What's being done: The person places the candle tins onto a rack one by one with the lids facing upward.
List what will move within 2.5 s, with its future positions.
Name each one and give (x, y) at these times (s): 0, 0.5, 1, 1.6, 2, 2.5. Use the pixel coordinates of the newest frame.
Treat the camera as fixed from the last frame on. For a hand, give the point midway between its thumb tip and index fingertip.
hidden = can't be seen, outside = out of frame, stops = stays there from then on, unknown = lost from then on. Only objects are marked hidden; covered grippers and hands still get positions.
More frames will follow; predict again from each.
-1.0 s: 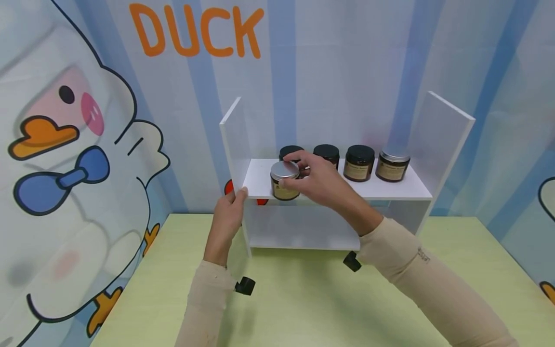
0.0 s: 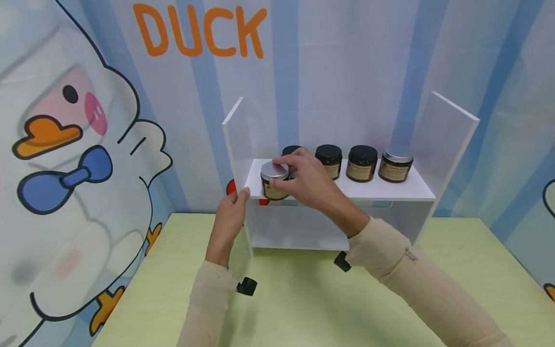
amber candle jar with silver lid: (275, 180) (269, 180) (263, 179) stops
right hand: (272, 173) (268, 173) (261, 172) stops

